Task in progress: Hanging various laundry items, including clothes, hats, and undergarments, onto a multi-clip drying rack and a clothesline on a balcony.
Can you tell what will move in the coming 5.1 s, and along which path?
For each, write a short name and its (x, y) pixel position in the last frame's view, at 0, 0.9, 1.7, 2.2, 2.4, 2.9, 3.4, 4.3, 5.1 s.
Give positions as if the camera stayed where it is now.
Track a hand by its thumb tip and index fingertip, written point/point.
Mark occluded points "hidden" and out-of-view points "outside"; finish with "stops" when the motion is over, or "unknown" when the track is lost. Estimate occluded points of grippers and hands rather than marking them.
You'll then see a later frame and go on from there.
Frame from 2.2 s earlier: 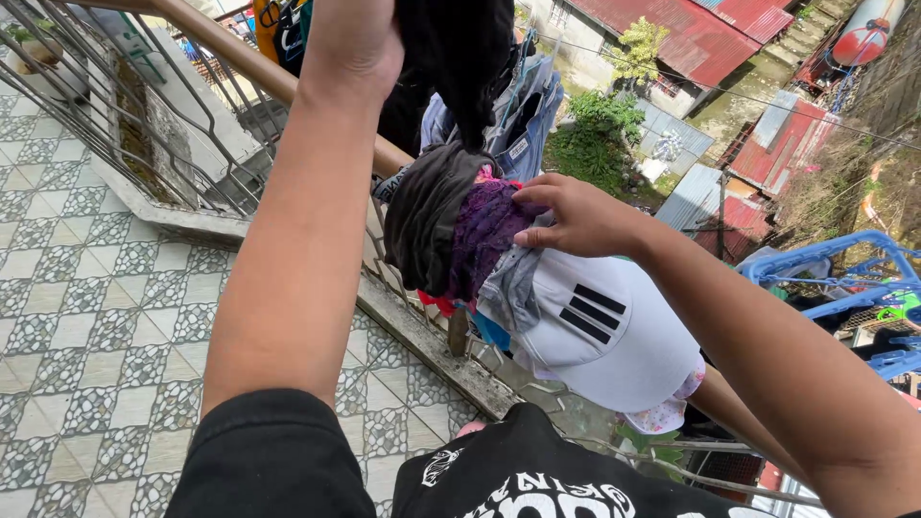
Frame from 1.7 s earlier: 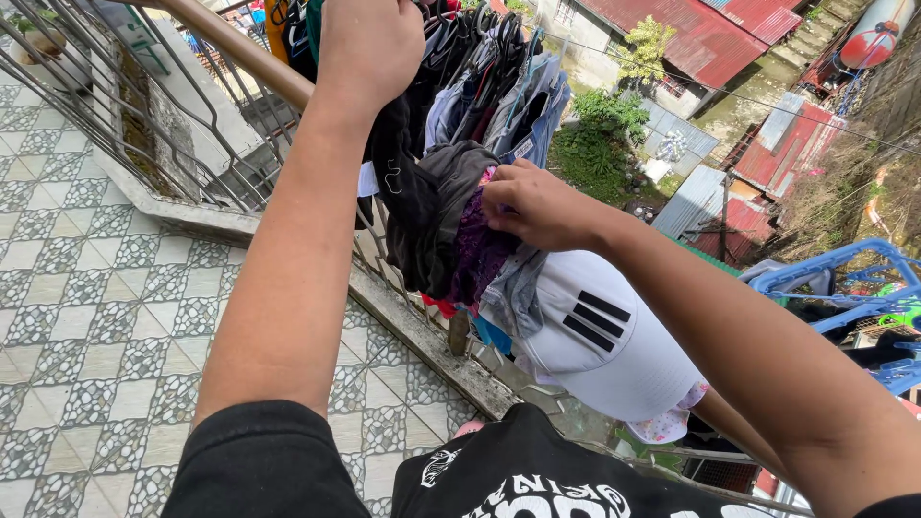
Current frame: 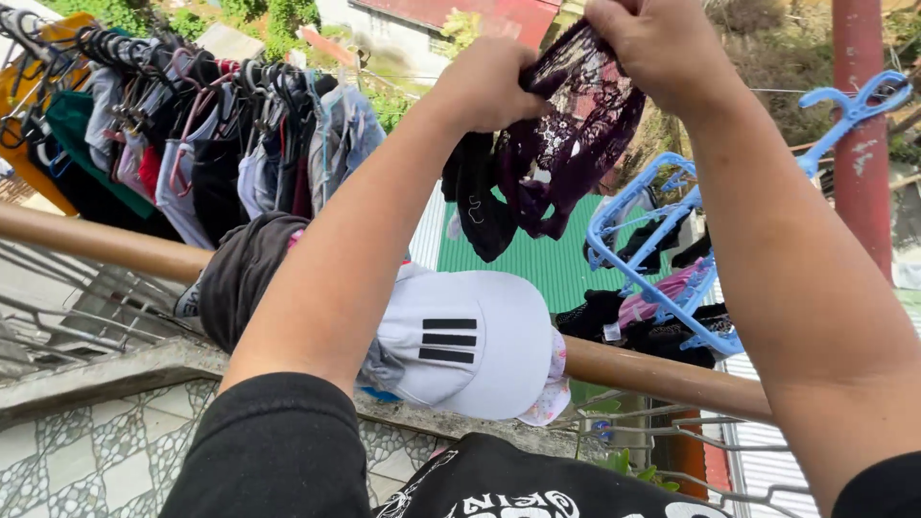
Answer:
black underwear with white tag: (479, 199) (508, 253) (489, 261) (486, 304) (490, 307) (484, 325) (504, 331) (548, 282) (601, 205)
purple lace underwear: (566, 132) (611, 240) (541, 242) (532, 296) (542, 291) (533, 324) (562, 315) (650, 312) (650, 312)
blue multi-clip drying rack: (669, 252) (669, 252) (683, 243) (683, 251) (686, 253) (680, 251) (672, 237) (698, 263) (717, 267)
left hand: (542, 107)/(533, 80) (567, 211)/(559, 194) (532, 216)/(523, 218) (526, 277)/(519, 275) (534, 287)/(523, 288) (531, 312)/(521, 313) (544, 313)/(540, 325) (550, 249)/(564, 246) (481, 208)/(479, 198)

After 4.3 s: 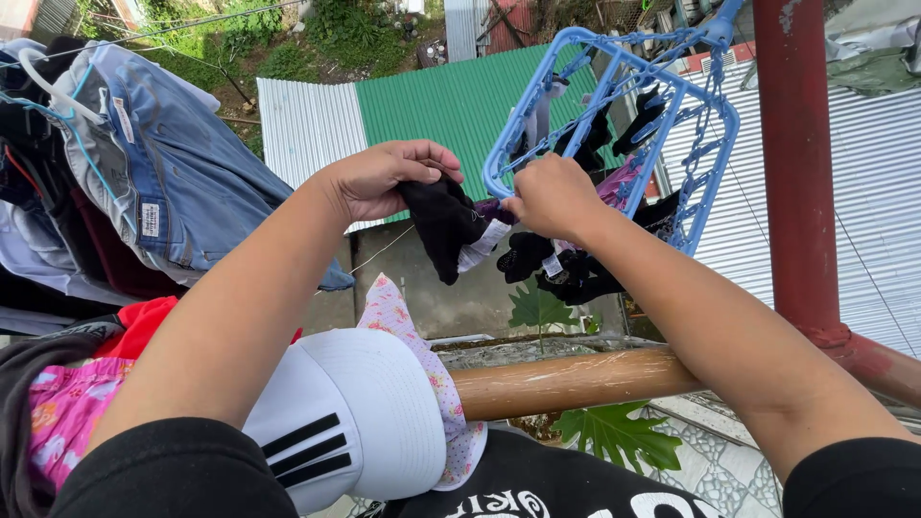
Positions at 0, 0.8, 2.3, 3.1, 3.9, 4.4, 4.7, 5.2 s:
black underwear with white tag: (446, 223) (480, 111) (434, 213) (453, 266) (465, 266) (478, 274) (477, 261) (475, 261)
blue multi-clip drying rack: (612, 144) (626, 157) (622, 155) (595, 149) (612, 147) (596, 148) (590, 147) (611, 149)
left hand: (436, 184)/(453, 173) (346, 150)/(340, 136) (440, 189)/(430, 191) (500, 259)/(488, 240) (475, 249)/(487, 235) (485, 247)/(493, 236) (485, 234)/(493, 219) (486, 227)/(492, 212)
right hand: (513, 215)/(533, 204) (551, 29)/(554, 21) (492, 199)/(508, 194) (507, 217)/(504, 218) (514, 224)/(514, 216) (507, 224)/(506, 219) (505, 227)/(504, 220) (520, 224)/(521, 210)

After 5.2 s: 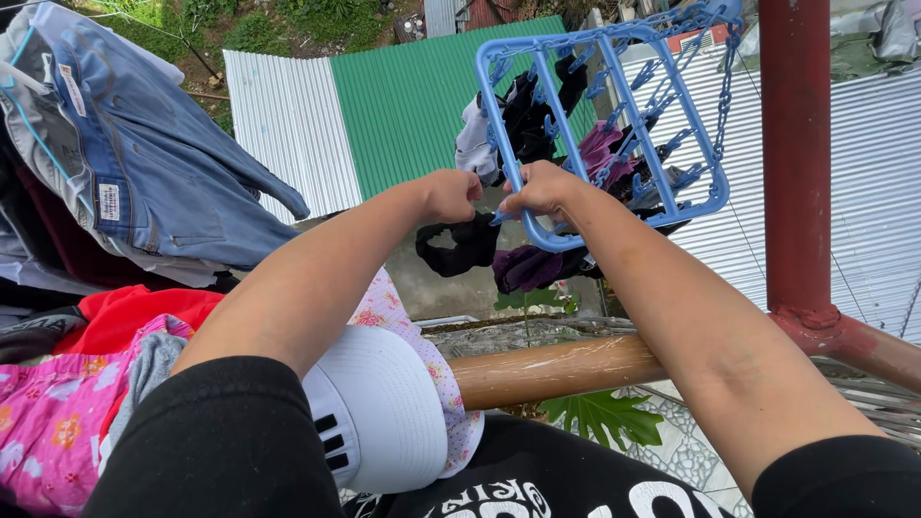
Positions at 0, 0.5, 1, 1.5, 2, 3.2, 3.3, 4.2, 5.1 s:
black underwear with white tag: (458, 248) (431, 241) stops
dark Hanes boxer briefs: (32, 337) (32, 337) (32, 337) (63, 385) outside (52, 13) outside (367, 48) (373, 91)
blue multi-clip drying rack: (602, 132) (556, 175) stops
left hand: (468, 213)/(475, 198) (458, 155)/(453, 149) (39, 198)/(26, 177) outside outside outside outside (191, 22)/(211, 14) (179, 37)/(179, 30)
right hand: (503, 210)/(505, 195) (476, 144)/(479, 126) (62, 217)/(78, 196) outside outside outside outside outside (513, 6)/(517, 4)

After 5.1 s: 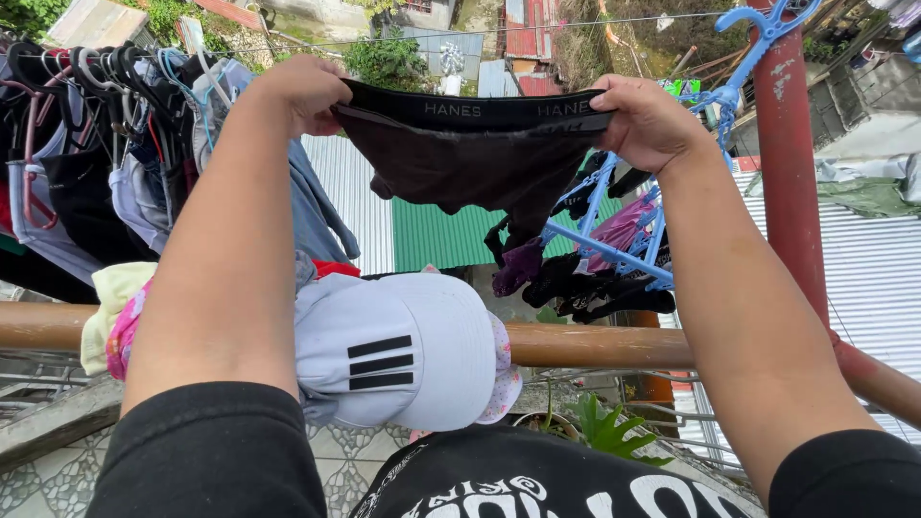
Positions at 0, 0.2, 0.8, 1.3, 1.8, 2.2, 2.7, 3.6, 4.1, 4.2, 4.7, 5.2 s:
dark Hanes boxer briefs: (468, 155) (462, 166) (496, 211) (471, 201) (488, 244) (511, 311) (538, 309) (558, 318) (547, 315) (548, 316) (557, 319) (514, 309)
blue multi-clip drying rack: (633, 201) (633, 201) (633, 201) (626, 215) (636, 222) (634, 211) (632, 210) (642, 220) (624, 217) (622, 219) (624, 224) (632, 199)
left hand: (340, 103)/(339, 99) (341, 74)/(356, 60) (510, 171)/(497, 139) (481, 169)/(458, 156) (478, 232)/(477, 221) (510, 276)/(507, 272) (557, 284)/(553, 277) (582, 292)/(576, 288) (562, 291)/(565, 284) (564, 290)/(566, 284) (574, 303)/(557, 272) (504, 290)/(504, 290)
right hand: (589, 105)/(592, 104) (586, 100)/(587, 111) (555, 116)/(548, 137) (593, 227)/(604, 231) (590, 277)/(584, 252) (583, 267)/(581, 248) (583, 258)/(584, 263) (588, 268)/(593, 256) (581, 271)/(598, 254) (583, 272)/(597, 259) (598, 268)/(608, 253) (542, 224)/(567, 222)

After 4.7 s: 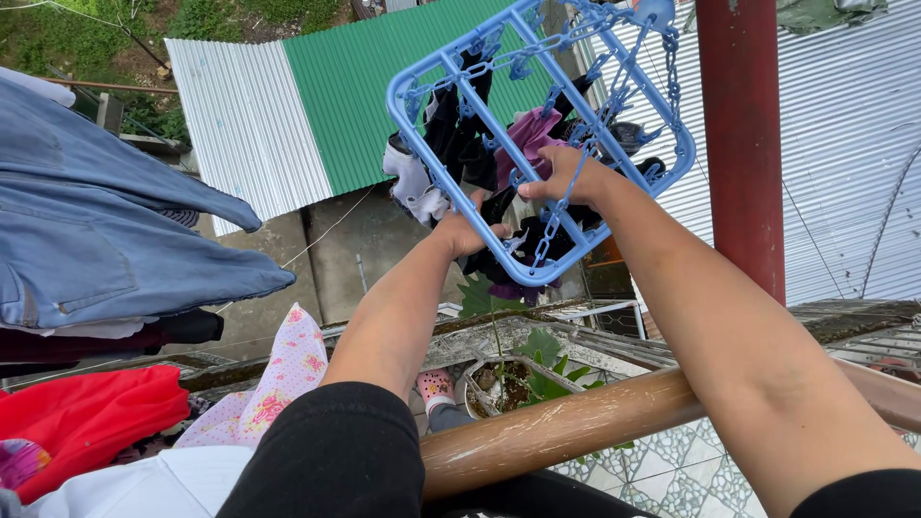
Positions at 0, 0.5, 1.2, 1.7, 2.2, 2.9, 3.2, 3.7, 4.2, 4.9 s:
dark Hanes boxer briefs: (489, 252) (445, 241) (413, 214) (421, 233) (417, 226) (437, 199) stops
white cap with black stripes: (158, 485) (158, 485) (158, 485) (158, 485) (158, 485) (158, 485) (158, 485) (158, 485) (171, 500) (198, 289)
small gray garment: (8, 497) (8, 497) (8, 497) (8, 497) (8, 497) (8, 497) (8, 497) outside outside outside
blue multi-clip drying rack: (541, 137) (538, 117) (557, 105) (545, 103) (543, 110) (435, 281) stops
left hand: (506, 228)/(483, 192) (432, 221)/(433, 219) (397, 196)/(401, 191) (418, 217)/(415, 204) (424, 196)/(419, 187) (4, 222)/outside outside outside outside outside
right hand: (522, 190)/(534, 165) (441, 155)/(474, 144) (438, 175)/(439, 164) (439, 177)/(446, 182) (430, 178)/(437, 180) (130, 321)/(139, 289) (69, 408)/(19, 363) outside (22, 382)/(47, 377) (102, 26)/(30, 58)

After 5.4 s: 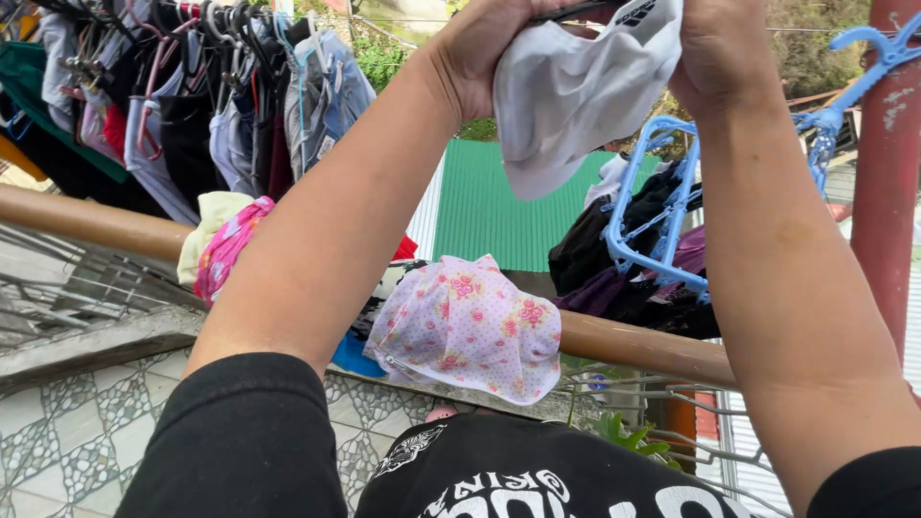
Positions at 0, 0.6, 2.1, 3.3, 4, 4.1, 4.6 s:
white cap with black stripes: (578, 89) (563, 157) (543, 349) (547, 356) (561, 358) (564, 360) (581, 361)
blue multi-clip drying rack: (691, 209) (691, 209) (718, 207) (708, 227) (711, 227) (710, 228) (695, 223)
left hand: outside/(619, 12) (596, 98)/(587, 101) (591, 335)/(576, 333) (586, 346)/(588, 343) (594, 347)/(595, 346) (597, 349)/(597, 347) (609, 345)/(615, 332)
right hand: outside (694, 167)/(682, 172) (616, 280)/(608, 272) (644, 339)/(638, 326) stops

